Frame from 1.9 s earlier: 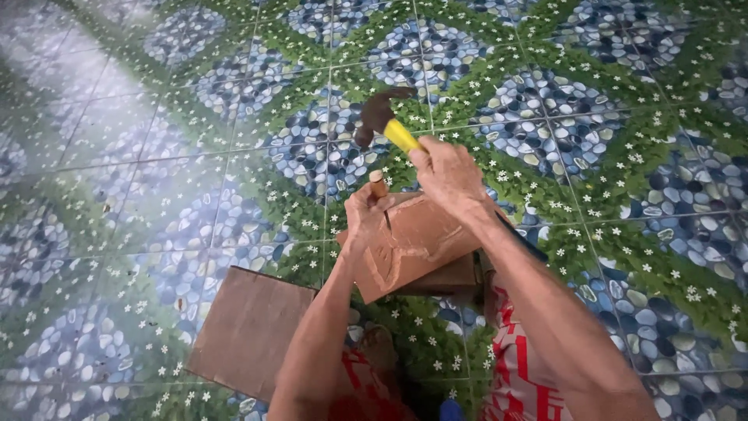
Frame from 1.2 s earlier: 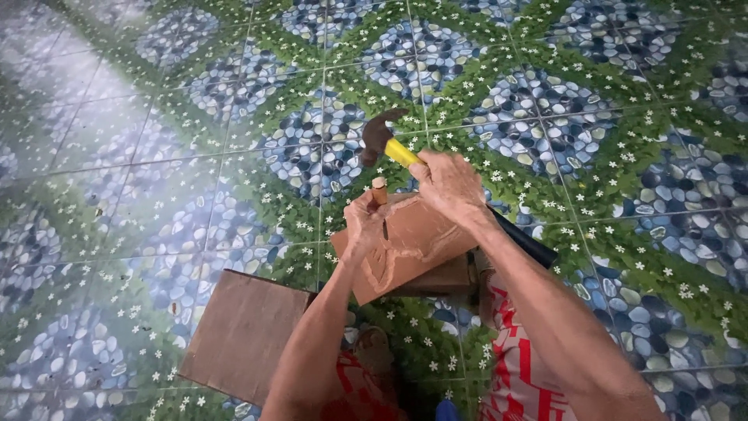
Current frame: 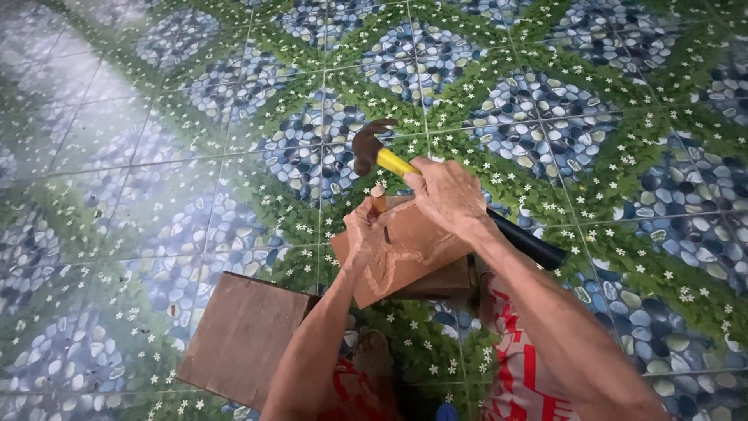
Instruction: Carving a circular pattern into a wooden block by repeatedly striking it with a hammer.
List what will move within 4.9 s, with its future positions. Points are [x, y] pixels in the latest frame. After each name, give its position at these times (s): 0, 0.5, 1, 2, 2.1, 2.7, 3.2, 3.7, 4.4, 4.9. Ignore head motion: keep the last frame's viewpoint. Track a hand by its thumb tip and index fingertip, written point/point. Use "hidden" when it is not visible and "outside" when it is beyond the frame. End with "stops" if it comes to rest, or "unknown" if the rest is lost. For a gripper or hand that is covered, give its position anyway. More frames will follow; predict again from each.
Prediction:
claw hammer with yellow and black handle: [402, 167] [400, 175] [403, 166] [402, 171] [403, 176] [408, 179] [423, 171] [433, 169] [432, 164] [435, 160]
wooden-handled chisel: [381, 210] [379, 212] [376, 214] [375, 217] [374, 217] [378, 219] [380, 223] [357, 212] [384, 287] [351, 223]
left hand: [393, 213]/[384, 210] [390, 213]/[383, 212] [390, 215]/[381, 214] [388, 219]/[380, 216] [389, 219]/[379, 216] [392, 221]/[383, 221] [392, 223]/[383, 215] [363, 217]/[364, 207] [385, 295]/[396, 254] [363, 228]/[354, 220]
right hand: [414, 176]/[414, 188] [411, 178]/[407, 181] [413, 178]/[415, 184] [411, 182]/[412, 189] [419, 188]/[413, 188] [422, 192]/[418, 185] [432, 188]/[435, 196] [441, 183]/[444, 205] [438, 178]/[439, 196] [440, 177]/[435, 188]

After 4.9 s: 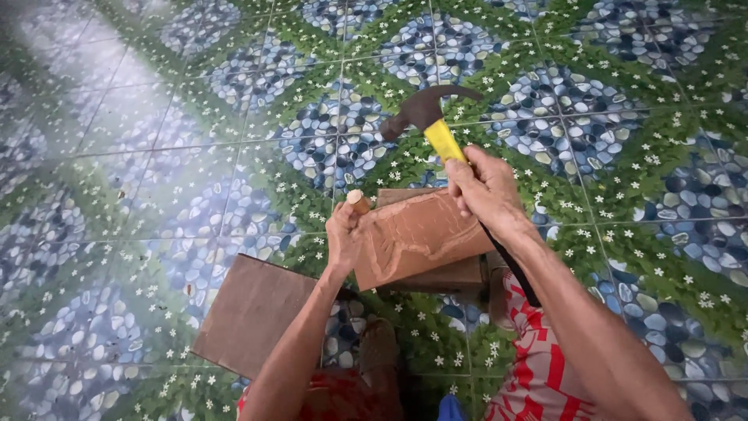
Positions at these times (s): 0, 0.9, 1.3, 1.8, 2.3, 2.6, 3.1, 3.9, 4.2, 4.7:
claw hammer with yellow and black handle: [449, 149] [448, 162] [447, 162] [444, 165] [444, 165] [443, 167] [437, 174] [423, 172] stops
wooden-handled chisel: [362, 210] [389, 208] [390, 210] [394, 213] [390, 214] [391, 215] [392, 208] stops
left hand: [374, 216]/[366, 208] [401, 210]/[389, 207] [401, 213]/[389, 210] [409, 218]/[394, 217] [399, 217]/[387, 213] [399, 219]/[386, 219] [404, 211]/[387, 211] stops
right hand: [453, 165]/[448, 176] [449, 176]/[453, 187] [450, 179]/[453, 186] [448, 181]/[449, 188] [449, 181]/[448, 183] [447, 185]/[447, 183] [446, 187]/[446, 175] [436, 191]/[432, 178] [431, 192]/[434, 189] [435, 192]/[434, 187]

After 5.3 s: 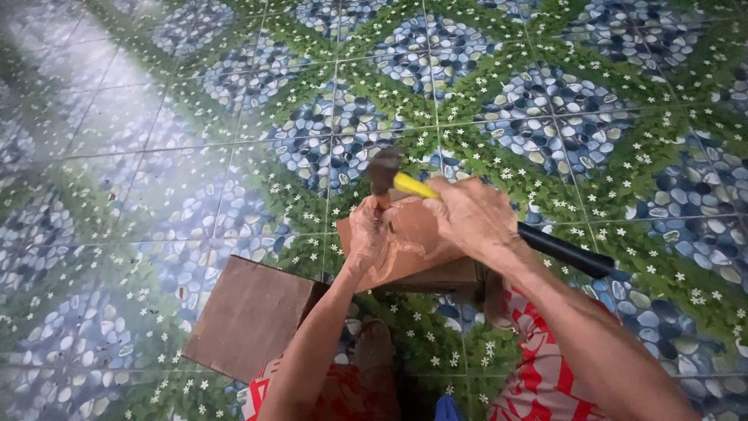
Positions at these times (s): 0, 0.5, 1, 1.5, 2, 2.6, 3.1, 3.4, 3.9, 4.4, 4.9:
claw hammer with yellow and black handle: [421, 189] [422, 179] [427, 182] [429, 168] [442, 170] [436, 170] [446, 172] [440, 177] [426, 185] [415, 183] [423, 178]
wooden-handled chisel: [386, 209] [383, 207] [385, 208] [383, 208] [358, 227] [370, 213] [378, 217] [380, 221] [378, 219] [380, 217] [383, 211]
left hand: [397, 212]/[386, 212] [394, 212]/[381, 213] [397, 214]/[384, 213] [392, 214]/[382, 216] [362, 230]/[358, 233] [381, 213]/[373, 219] [389, 222]/[379, 224] [397, 229]/[387, 231] [390, 229]/[381, 231] [392, 223]/[381, 223] [399, 218]/[386, 220]
right hand: [433, 201]/[429, 196] [430, 197]/[432, 187] [437, 191]/[434, 187] [436, 183]/[437, 178] [450, 190]/[448, 182] [443, 185]/[441, 175] [454, 187]/[453, 178] [448, 196]/[445, 188] [438, 200]/[429, 184] [428, 198]/[419, 183] [433, 194]/[427, 183]

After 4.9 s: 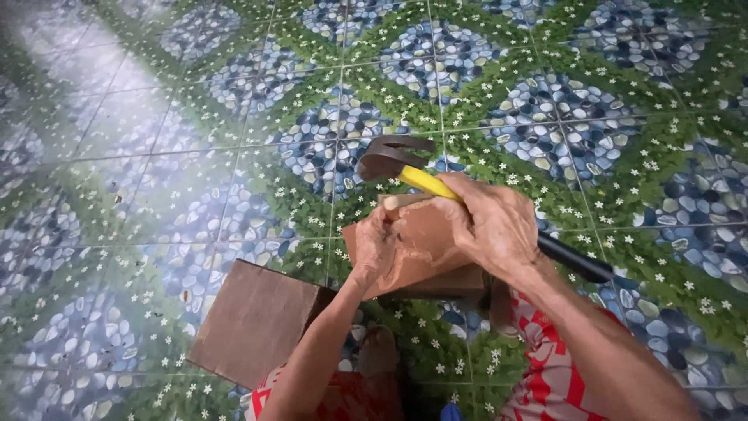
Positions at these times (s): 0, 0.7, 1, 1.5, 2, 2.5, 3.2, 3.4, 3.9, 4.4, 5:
claw hammer with yellow and black handle: [434, 185] [444, 195] [451, 179] [451, 181] [456, 175] [455, 169] [448, 189] [441, 201] [445, 187] [440, 189] [446, 197]
right hand: [444, 201]/[437, 190] [450, 211]/[450, 206] [454, 197]/[455, 181] [456, 200]/[456, 187] [460, 196]/[462, 189] [459, 189]/[460, 182] [457, 205]/[459, 191] [451, 215]/[445, 205] [456, 210]/[456, 192] [451, 207]/[446, 194] [455, 212]/[447, 200]

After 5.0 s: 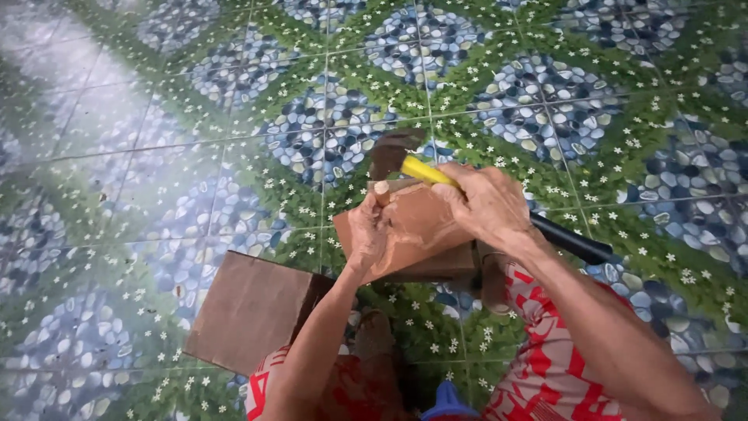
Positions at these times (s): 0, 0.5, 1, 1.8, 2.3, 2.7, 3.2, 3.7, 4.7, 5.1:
claw hammer with yellow and black handle: [434, 175] [426, 185] [430, 170] [422, 171] [416, 143] [417, 153] [429, 146] [432, 171] [449, 155] [434, 169]
right hand: [443, 189]/[435, 178] [432, 198]/[429, 187] [437, 185]/[431, 173] [428, 185]/[427, 178] [424, 152]/[424, 159] [423, 169]/[428, 171] [433, 167]/[435, 153] [443, 187]/[444, 189] [449, 175]/[445, 159] [439, 182]/[437, 171]

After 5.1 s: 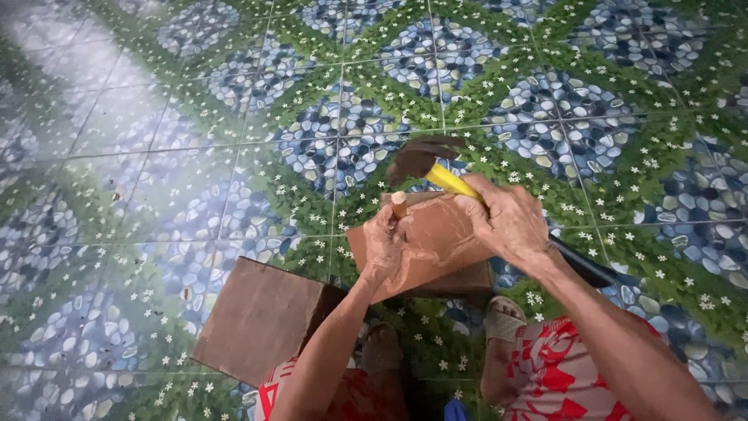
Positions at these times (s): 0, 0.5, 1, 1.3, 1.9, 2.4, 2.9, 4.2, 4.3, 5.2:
claw hammer with yellow and black handle: [456, 186] [457, 193] [458, 196] [458, 194] [469, 185] [462, 196] [460, 203] [467, 199] [478, 189] [485, 176]
right hand: [461, 200]/[459, 188] [461, 214]/[459, 199] [463, 214]/[462, 204] [462, 213]/[460, 203] [469, 202]/[469, 188] [466, 215]/[468, 201] [462, 225]/[461, 206] [476, 216]/[476, 206] [485, 209]/[484, 197] [483, 196]/[485, 181]

